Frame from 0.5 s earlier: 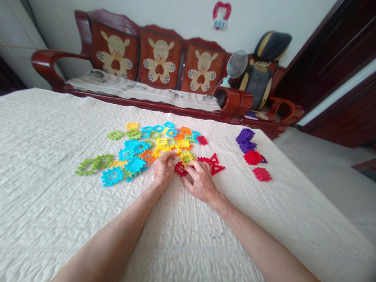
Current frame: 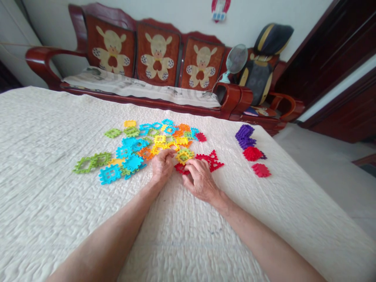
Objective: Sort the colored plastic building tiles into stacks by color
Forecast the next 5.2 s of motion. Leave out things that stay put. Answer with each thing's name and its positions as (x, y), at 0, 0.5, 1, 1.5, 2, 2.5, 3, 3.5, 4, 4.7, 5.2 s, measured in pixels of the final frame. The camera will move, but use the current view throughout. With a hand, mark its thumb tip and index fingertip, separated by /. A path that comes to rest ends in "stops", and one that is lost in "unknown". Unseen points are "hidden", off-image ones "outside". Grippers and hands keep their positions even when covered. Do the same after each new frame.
red square window tile: (181, 168) (196, 155) (202, 161) (201, 163) (201, 163) (254, 156) (262, 170) stops
right hand: (184, 175)/(183, 172) (205, 157)/(200, 155) (212, 160)/(209, 154) (209, 168)/(197, 158) (204, 170)/(199, 159) (254, 164)/(258, 155) (266, 175)/(268, 168) (262, 173)/(267, 167) (253, 172)/(266, 165) stops

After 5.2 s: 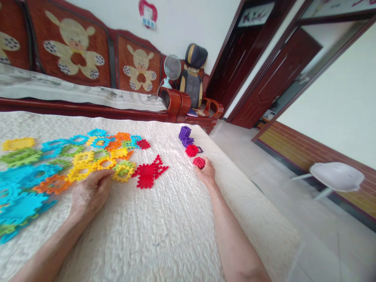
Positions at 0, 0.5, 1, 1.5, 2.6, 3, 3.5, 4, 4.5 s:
solid red square tile: hidden (147, 171) (147, 171) (147, 171) (164, 165) (162, 167) (163, 166) (178, 148) (193, 149)

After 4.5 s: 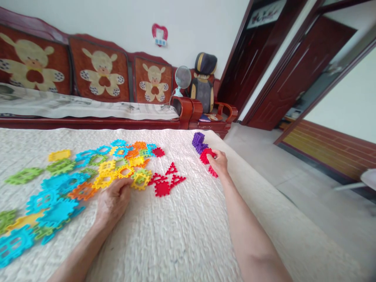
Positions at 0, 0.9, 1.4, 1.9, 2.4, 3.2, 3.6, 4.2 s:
solid red square tile: (159, 152) (159, 152) (158, 151) (172, 156) (186, 170) (187, 171) (198, 157) (207, 153)
right hand: (208, 155)/(210, 152) (208, 152)/(210, 148) (157, 163)/(156, 164) (175, 157)/(171, 155) (189, 170)/(189, 162) (184, 175)/(188, 169) (196, 162)/(199, 155) (208, 154)/(209, 151)

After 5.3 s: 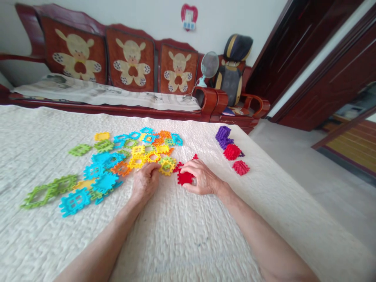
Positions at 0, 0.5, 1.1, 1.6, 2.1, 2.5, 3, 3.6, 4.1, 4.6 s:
solid red square tile: (186, 178) (195, 161) (194, 160) (205, 161) (206, 161) (204, 161) (208, 162) (236, 145) (234, 149) (234, 149)
right hand: (185, 185)/(181, 176) (195, 161)/(190, 156) (195, 157)/(194, 151) (208, 159)/(207, 156) (202, 162)/(206, 156) (201, 162)/(205, 159) (207, 169)/(207, 161) (233, 145)/(236, 141) (233, 148)/(237, 145) (219, 147)/(216, 144)

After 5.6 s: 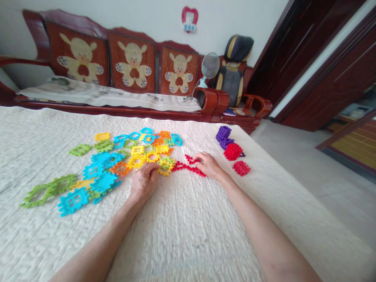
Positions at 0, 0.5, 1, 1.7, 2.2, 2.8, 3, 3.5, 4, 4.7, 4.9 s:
red triangle tile: (192, 160) (196, 159) (198, 160) (203, 159) (203, 158) (236, 146) stops
red triangle tile: (199, 172) (199, 172) (199, 172) (199, 172) (199, 172) (199, 172) (199, 172) (199, 172) (198, 170) (201, 163) (201, 168)
right hand: (198, 164)/(193, 161) (204, 157)/(199, 159) (205, 163)/(200, 162) (200, 162)/(205, 156) (199, 162)/(205, 156) (234, 146)/(240, 144) (233, 147)/(238, 145) (209, 158)/(207, 155) (198, 175)/(198, 170) (202, 167)/(200, 164) (210, 171)/(204, 159)

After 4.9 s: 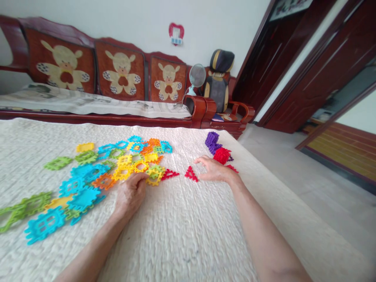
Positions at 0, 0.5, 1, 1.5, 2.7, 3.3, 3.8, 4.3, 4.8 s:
red triangle tile: (191, 175) (190, 174) (193, 162) (226, 148) (224, 152) stops
red triangle tile: (169, 174) (169, 174) (169, 174) (169, 174) (169, 174) (171, 169) (178, 172) (180, 177) (187, 160)
right hand: (200, 177)/(193, 166) (198, 182)/(186, 167) (196, 170)/(192, 159) (222, 150)/(227, 145) (196, 156)/(193, 152) (177, 171)/(170, 169) (181, 170)/(178, 171) (189, 185)/(179, 169) (188, 167)/(187, 157)

